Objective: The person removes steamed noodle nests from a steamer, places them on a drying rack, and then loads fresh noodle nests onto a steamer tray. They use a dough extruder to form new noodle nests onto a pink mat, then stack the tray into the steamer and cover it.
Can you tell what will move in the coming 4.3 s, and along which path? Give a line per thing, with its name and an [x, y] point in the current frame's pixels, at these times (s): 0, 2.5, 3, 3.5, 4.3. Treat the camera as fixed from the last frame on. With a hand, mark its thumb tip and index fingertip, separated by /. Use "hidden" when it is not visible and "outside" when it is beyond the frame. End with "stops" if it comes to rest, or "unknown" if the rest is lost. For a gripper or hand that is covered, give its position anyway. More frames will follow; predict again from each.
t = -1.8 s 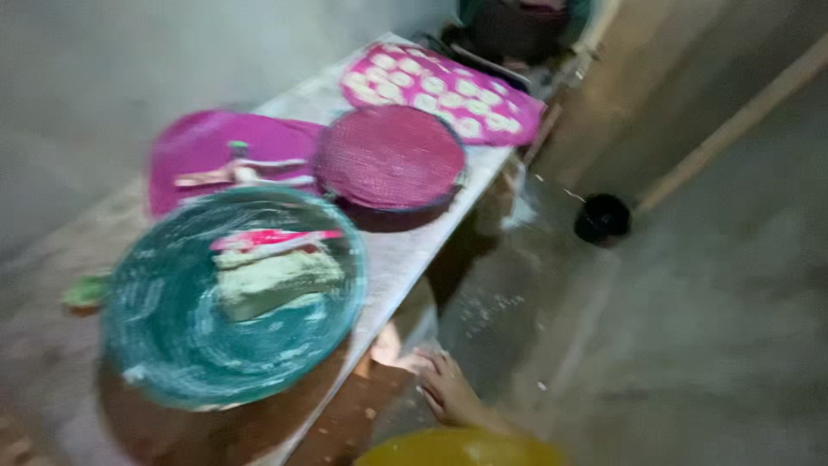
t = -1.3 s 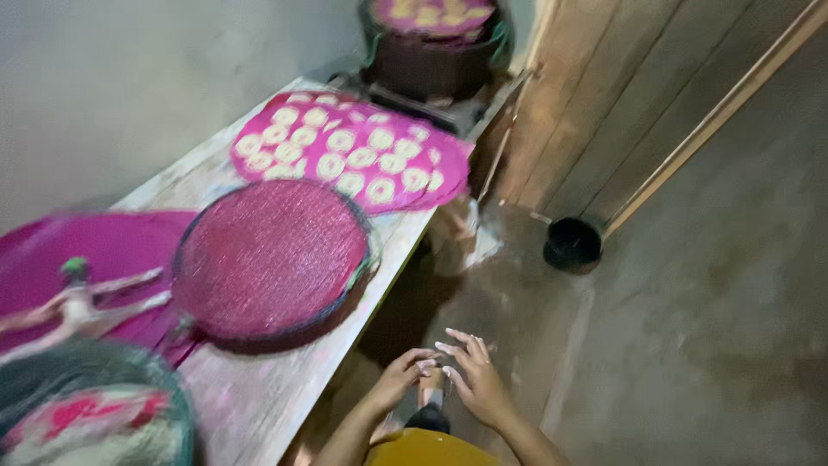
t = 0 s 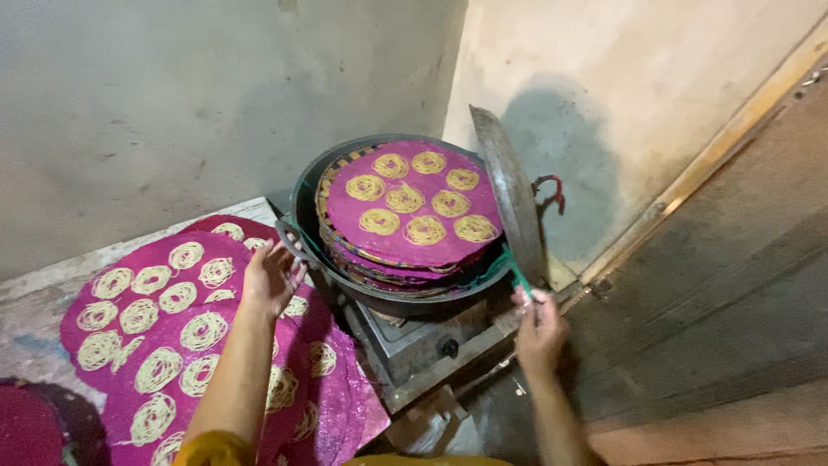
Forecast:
pink mat with noodle nests: [414, 203] [245, 136] outside hidden hidden
round woven bamboo tray: [404, 210] [246, 148] outside hidden hidden
bamboo tray with green cord handles: [408, 252] [299, 296] outside hidden hidden
right hand: [525, 296]/[521, 288] outside unknown

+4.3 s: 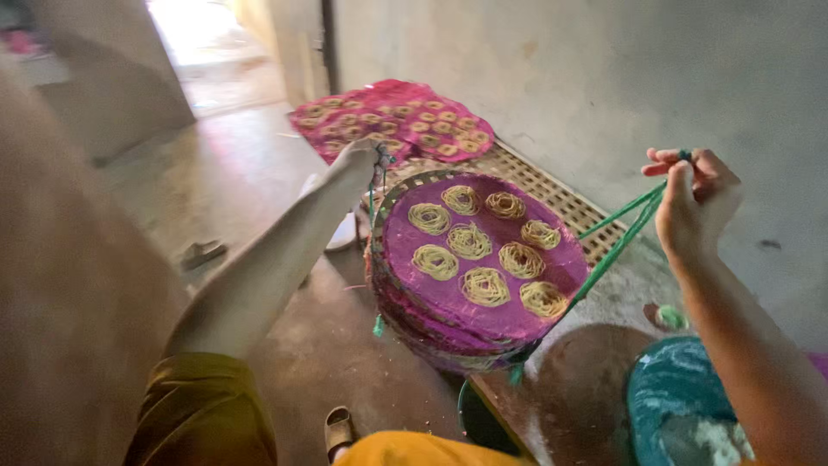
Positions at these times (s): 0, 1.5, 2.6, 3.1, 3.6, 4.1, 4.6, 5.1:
pink mat with noodle nests: [481, 252] [506, 274] [394, 140] [386, 146] stops
round woven bamboo tray: [472, 256] [515, 320] [515, 320] [493, 295] [524, 307] [724, 465] [660, 362] [660, 362]
small light green cup: hidden hidden hidden hidden hidden [466, 346] [470, 309] [522, 220]
left hand: [376, 151]/[388, 150] [460, 239]/[470, 226] [404, 165]/[412, 172] [429, 229]/[438, 228] [443, 215]/[461, 220] [422, 252]/[443, 227] [421, 234]/[435, 214] [427, 231]/[443, 195]
right hand: [680, 153]/[656, 162] [594, 338]/[620, 335] [566, 269]/[588, 261] [563, 354]/[567, 357] [582, 395]/[592, 397] outside [447, 295]/[466, 272] [500, 215]/[522, 204]

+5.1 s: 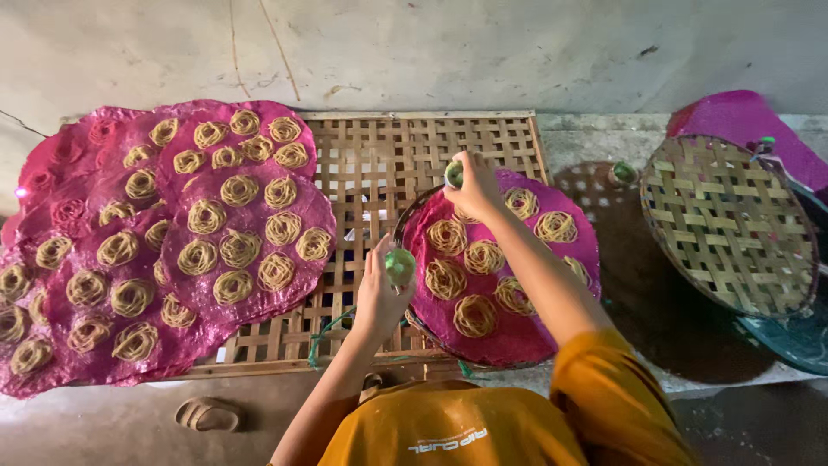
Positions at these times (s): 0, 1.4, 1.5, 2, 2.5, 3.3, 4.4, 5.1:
pink mat with noodle nests: [498, 272] [498, 267] [500, 265] [370, 228] [238, 275] [224, 287] stops
round woven bamboo tray: [493, 276] [493, 276] [493, 276] [493, 276] [493, 276] [531, 247] [706, 232] [706, 232]
small green cup: [399, 265] [633, 326] stops
small light green cup: [455, 172] [633, 323] stops
small purple cup: hidden hidden hidden hidden hidden [408, 287] [384, 270] [480, 306]
small blue cup: hidden hidden hidden hidden hidden [516, 199] [516, 199] [484, 301]
small yellow cup: hidden hidden hidden hidden hidden hidden [570, 246] [490, 292]
left hand: [414, 281]/[386, 232] [416, 261]/[409, 239] [421, 256]/[412, 235] [266, 221]/[269, 199] [211, 270]/[210, 256] [415, 271]/[411, 238] [394, 285]/[377, 252] [481, 326]/[465, 251]
right hand: [438, 189]/[450, 160] [583, 258]/[596, 253] [586, 257]/[594, 254] [445, 195]/[448, 198] [521, 210]/[531, 191] [666, 294]/[670, 277] [563, 252]/[582, 223] [477, 320]/[487, 274]

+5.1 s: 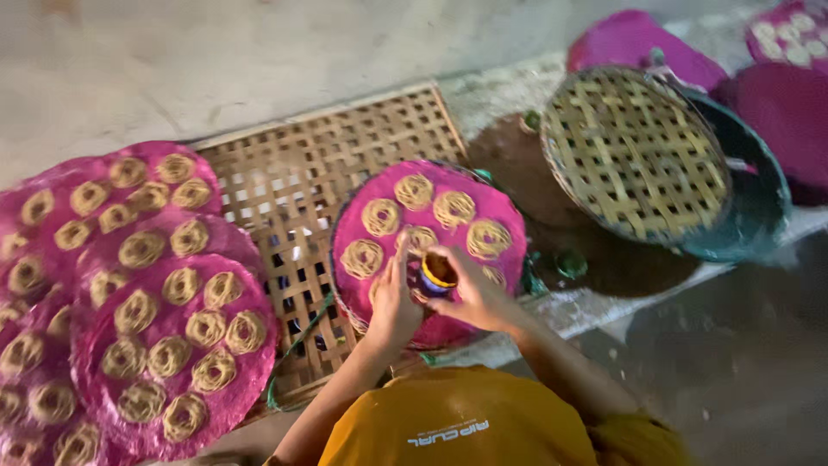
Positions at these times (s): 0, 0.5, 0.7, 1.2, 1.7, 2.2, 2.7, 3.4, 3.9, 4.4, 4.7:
pink mat with noodle nests: [430, 246] [430, 246] [430, 246] [420, 241] [418, 238] [332, 201] [162, 183] [188, 204] stops
round woven bamboo tray: [430, 252] [430, 252] [430, 252] [430, 252] [430, 252] [430, 252] [430, 252] [467, 213] [439, 261] [359, 249] [371, 253]
small purple cup: [433, 283] [571, 266] hidden hidden hidden hidden hidden hidden hidden hidden hidden
small blue cup: [436, 278] [571, 264] hidden hidden hidden hidden hidden hidden hidden hidden hidden
small yellow cup: [439, 268] [575, 260] [572, 259] [560, 253] stops
left hand: [442, 301]/[405, 234] [351, 295]/[327, 268] [353, 299]/[333, 281] [340, 252]/[327, 241] [343, 229]/[331, 223] [271, 139]/[271, 140] [223, 211]/[238, 211] [328, 257]/[336, 235] [315, 276]/[349, 264] [232, 283]/[242, 268] [238, 275]/[247, 263]
right hand: [433, 299]/[431, 252] [552, 274]/[584, 242] [545, 253]/[569, 232] [502, 212]/[511, 204] [497, 198]/[500, 189] [517, 178]/[516, 178] [505, 219]/[516, 208] [601, 233]/[596, 232] [577, 268]/[575, 263] [516, 222]/[509, 216] [448, 157]/[456, 145]

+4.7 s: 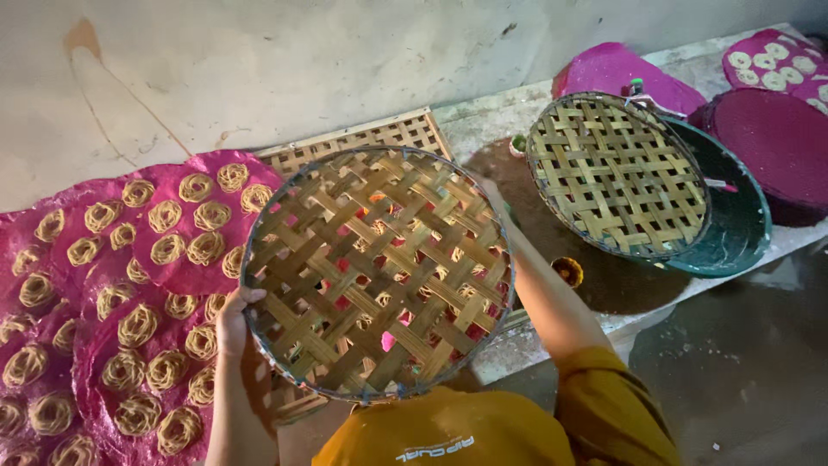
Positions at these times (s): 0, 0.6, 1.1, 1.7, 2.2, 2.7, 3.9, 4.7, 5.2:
dark red mat with noodle nests: [416, 276] [416, 276] [416, 276] [416, 276] [416, 276] [416, 276] [416, 267] [217, 260] [231, 271]
round woven bamboo tray: [378, 272] [248, 238] [550, 172] [604, 179] stops
small orange cup: [378, 199] [378, 199] [375, 207] [360, 200] [400, 338] [465, 331] [553, 268] stops
small pink cup: [389, 342] [389, 342] [389, 342] [389, 342] [394, 335] [463, 326] hidden hidden hidden
small green cup: [490, 233] [490, 233] [490, 233] [490, 233] [496, 228] [473, 327] [562, 263] stops
left hand: [250, 290]/[258, 279] [161, 317]/[159, 284] [375, 230]/[372, 208] [378, 195]/[352, 175] [406, 363]/[400, 314] [460, 365]/[447, 285] [344, 277]/[333, 266] [165, 297]/[176, 295] [343, 308]/[333, 292]
right hand: [452, 179]/[459, 168] [476, 119]/[514, 82] [657, 223]/[666, 211] [587, 265]/[589, 257] [479, 235]/[494, 206] [456, 353]/[460, 300] [487, 243]/[494, 237] [431, 234]/[435, 213] [507, 272]/[518, 263]

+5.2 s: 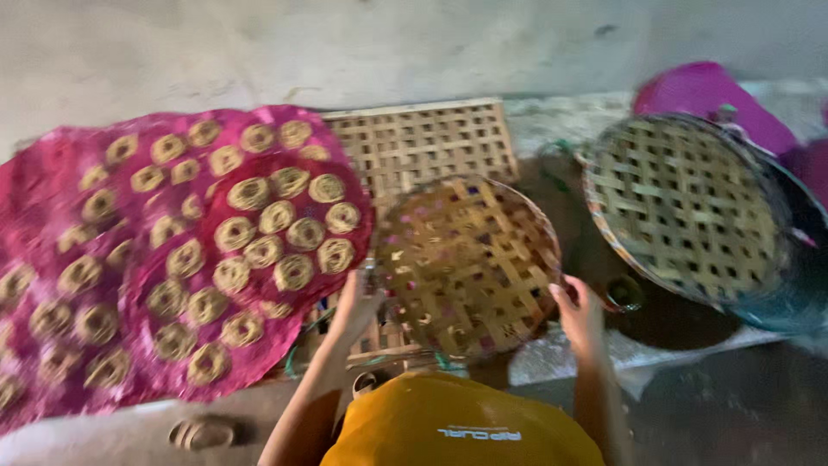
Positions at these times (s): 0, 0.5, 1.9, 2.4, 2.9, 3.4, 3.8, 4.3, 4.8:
purple-pink mat with noodle nests: hidden [465, 282] [465, 282] [465, 282] [465, 282] [467, 272] [465, 265] [434, 241] [280, 279]
round woven bamboo tray: [466, 268] [676, 183] [695, 217] stops
small blue cup: hidden [479, 200] [488, 194] [614, 324] [627, 304] [622, 285] stops
small pink cup: hidden [403, 297] [400, 278] [610, 324] [622, 305] [617, 286] stops
small dark green cup: hidden [550, 300] [497, 192] [620, 325] [633, 301] [626, 282] stops
left hand: [381, 288]/[373, 270] [415, 267]/[404, 234] [414, 290]/[391, 251] [477, 320]/[457, 261] [389, 288]/[373, 262] [392, 268]/[380, 250] [390, 244]/[380, 230] [350, 229]/[354, 225] [207, 296]/[203, 284]
right hand: [553, 286]/[565, 279] [765, 294]/[776, 293] [472, 192]/[480, 171] [592, 313]/[640, 308] [593, 305]/[639, 301] [535, 272]/[544, 263] [530, 252]/[540, 249] [491, 217]/[498, 212] [432, 257]/[435, 246]

